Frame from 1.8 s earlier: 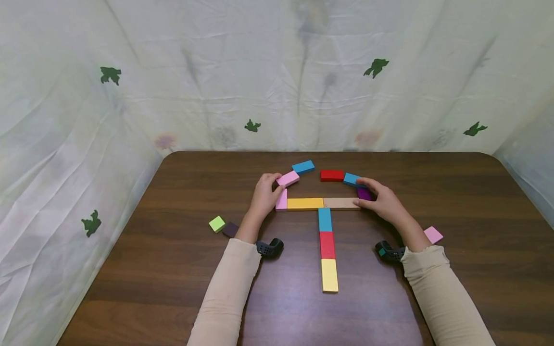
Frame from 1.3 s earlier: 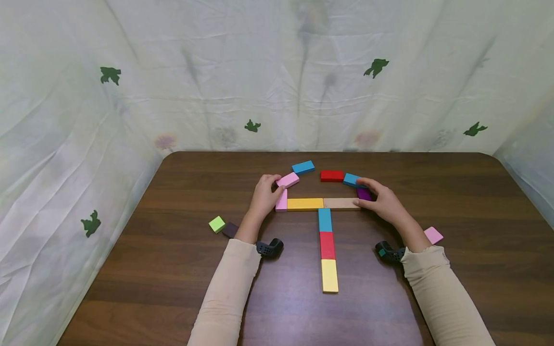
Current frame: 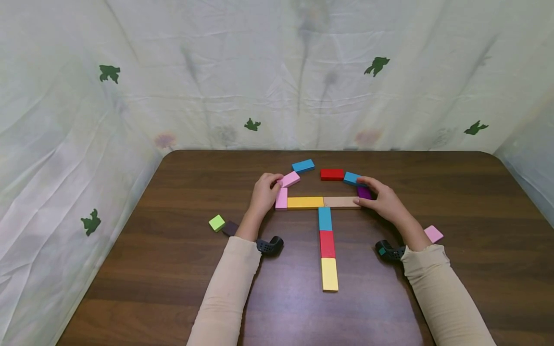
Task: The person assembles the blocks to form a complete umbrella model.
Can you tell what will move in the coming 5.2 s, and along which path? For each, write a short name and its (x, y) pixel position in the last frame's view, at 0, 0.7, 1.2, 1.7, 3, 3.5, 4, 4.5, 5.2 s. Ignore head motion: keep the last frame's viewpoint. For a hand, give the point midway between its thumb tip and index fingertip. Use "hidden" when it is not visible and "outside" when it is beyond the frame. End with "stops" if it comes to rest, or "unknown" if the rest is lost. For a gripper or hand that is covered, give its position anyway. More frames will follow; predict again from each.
left hand: (275, 179) (274, 179) (274, 178) (281, 172) (289, 165) (292, 165) (294, 167) stops

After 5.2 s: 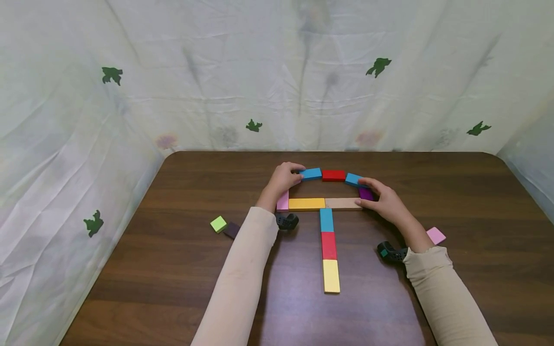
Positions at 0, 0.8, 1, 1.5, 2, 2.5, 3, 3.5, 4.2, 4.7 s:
pink rectangular block: (435, 235) (435, 235) (435, 235) (435, 235) (435, 235) (435, 235) (435, 235) (435, 235) (435, 235) (428, 246)
left hand: (296, 173) (297, 174) (295, 173) (294, 169) (281, 159) (254, 178) (236, 204) (228, 222) (231, 233) (231, 233)

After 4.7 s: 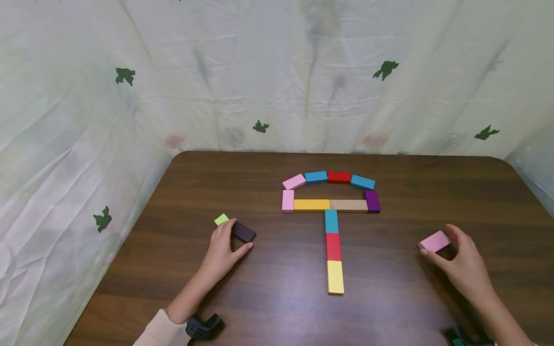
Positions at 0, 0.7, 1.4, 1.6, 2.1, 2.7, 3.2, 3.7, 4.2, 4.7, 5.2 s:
dark brown rectangular block: (244, 233) (251, 237) (278, 261) (286, 270) (299, 293) stops
pink rectangular block: (435, 243) (432, 243) (387, 266) (375, 277) (353, 304) (346, 321) (343, 323) (340, 320) (336, 318) stops
left hand: (236, 232) (245, 235) (272, 260) (278, 270) (292, 292) stops
right hand: (427, 237) (421, 241) (375, 265) (362, 277) (339, 304) (331, 321) (329, 324) (329, 319) (326, 318) (324, 314) (324, 313)

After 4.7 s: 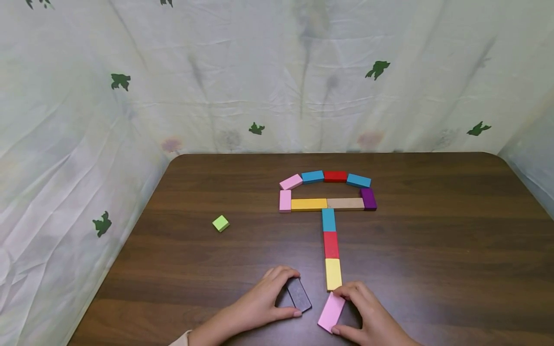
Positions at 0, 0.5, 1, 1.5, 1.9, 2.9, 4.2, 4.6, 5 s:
left hand: (293, 293) (293, 293) (294, 294) (295, 294) (297, 293) (296, 289) (231, 225) (224, 222) (218, 221)
right hand: (322, 311) (322, 310) (321, 309) (320, 307) (319, 302) stops

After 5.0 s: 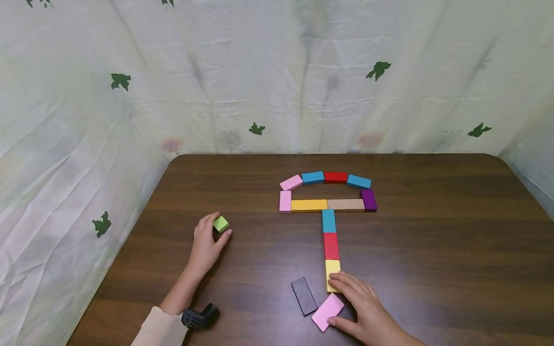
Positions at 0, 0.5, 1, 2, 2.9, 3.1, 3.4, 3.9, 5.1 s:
small lime green block: (221, 224) (221, 223) (223, 220) (262, 238) (281, 260) (282, 262) (283, 262) (290, 265) (295, 268)
left hand: (218, 222) (215, 222) (218, 219) (256, 239) (276, 260) (277, 262) (277, 260) (284, 263) (291, 267)

